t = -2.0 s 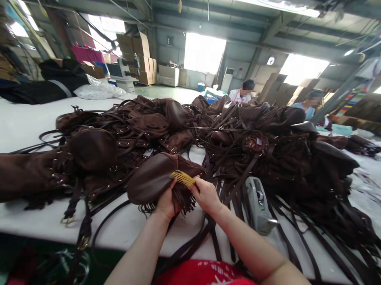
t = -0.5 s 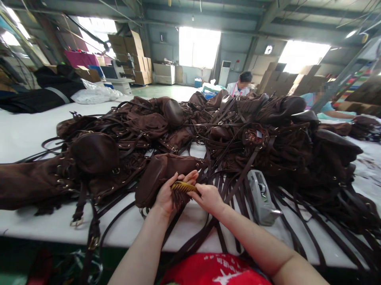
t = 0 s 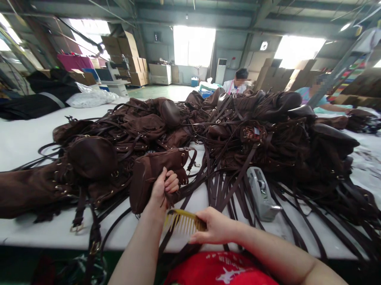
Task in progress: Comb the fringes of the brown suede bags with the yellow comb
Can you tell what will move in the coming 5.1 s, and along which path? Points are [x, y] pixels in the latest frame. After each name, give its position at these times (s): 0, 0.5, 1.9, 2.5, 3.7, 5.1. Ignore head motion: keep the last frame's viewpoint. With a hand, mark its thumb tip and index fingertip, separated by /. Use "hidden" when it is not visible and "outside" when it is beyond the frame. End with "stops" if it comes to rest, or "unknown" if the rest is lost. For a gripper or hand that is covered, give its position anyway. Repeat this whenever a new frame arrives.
yellow wide-tooth comb: [186, 219] [204, 189] [181, 188] [200, 187] [175, 269] [200, 191]
brown suede fringed bag: [156, 176] [130, 175] [173, 176] [161, 179] [161, 180] [156, 179]
left hand: [168, 169]/[169, 177] [146, 160]/[143, 168] [187, 181]/[188, 183] [183, 175]/[182, 181] [179, 168]/[181, 179] [174, 163]/[175, 171]
right hand: [190, 246]/[199, 236] [200, 224]/[206, 209] [190, 199]/[189, 195] [199, 213]/[198, 184] [180, 253]/[195, 245] [198, 209]/[200, 210]

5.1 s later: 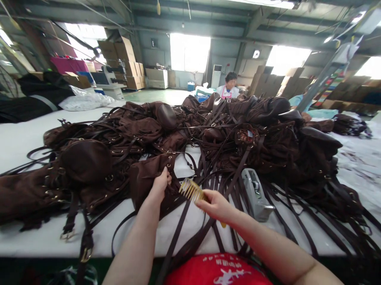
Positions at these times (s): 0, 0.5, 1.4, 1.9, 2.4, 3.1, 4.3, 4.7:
yellow wide-tooth comb: [195, 192] [199, 176] [174, 192] [163, 185] [167, 195] [188, 192] hidden hidden
brown suede fringed bag: [152, 180] [156, 182] [151, 186] [152, 181] [151, 187] [156, 188] hidden hidden
left hand: [170, 165]/[171, 172] [101, 175]/[123, 168] [157, 211]/[139, 207] unknown
right hand: [193, 209]/[195, 210] [190, 179]/[191, 176] [167, 199]/[165, 196] [160, 201]/[162, 193] [156, 203]/[158, 202] [185, 207]/[185, 195] unknown

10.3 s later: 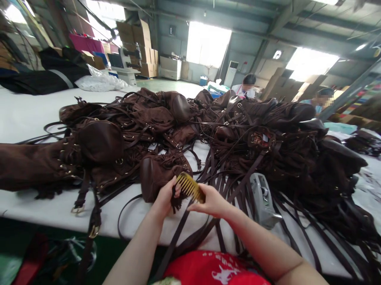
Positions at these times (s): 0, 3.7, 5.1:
yellow wide-tooth comb: [191, 187] [265, 199] [192, 181]
brown suede fringed bag: hidden [186, 160] [176, 174]
right hand: [188, 211]/[191, 200] [253, 198]/[243, 199] [190, 194]/[187, 195]

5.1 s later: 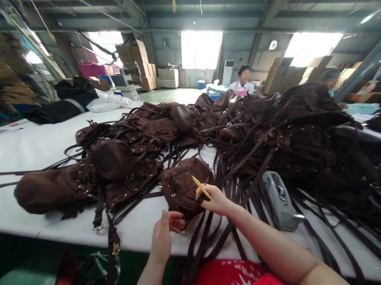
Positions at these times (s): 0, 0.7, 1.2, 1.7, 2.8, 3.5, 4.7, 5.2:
yellow wide-tooth comb: [202, 188] [209, 211] [203, 179] [192, 209] hidden [199, 187] [201, 198] [208, 216]
brown suede fringed bag: [186, 184] [188, 184] [186, 184] [189, 183] hidden [192, 178] [193, 179] [187, 181]
left hand: [165, 212]/[181, 217] [200, 188]/[202, 194] [200, 191]/[206, 195] [203, 193]/[204, 192] unknown
right hand: [203, 202]/[199, 203] [214, 211]/[205, 204] [211, 183]/[208, 182] [204, 213]/[201, 209] unknown

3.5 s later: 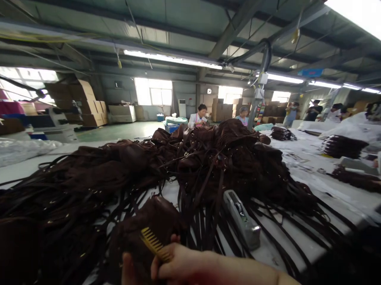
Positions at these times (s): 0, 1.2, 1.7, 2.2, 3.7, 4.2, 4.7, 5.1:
yellow wide-tooth comb: [156, 245] [163, 258] [174, 283] [168, 241] outside [150, 246] [145, 261] [154, 265]
brown suede fringed bag: [146, 235] [149, 235] [142, 240] [135, 245] hidden [134, 247] stops
right hand: [158, 279]/[151, 281] [170, 267]/[179, 259] outside/[190, 283] [173, 256]/[185, 252] outside [158, 251]/[169, 247] [149, 270]/[163, 257] [158, 274]/[172, 258]

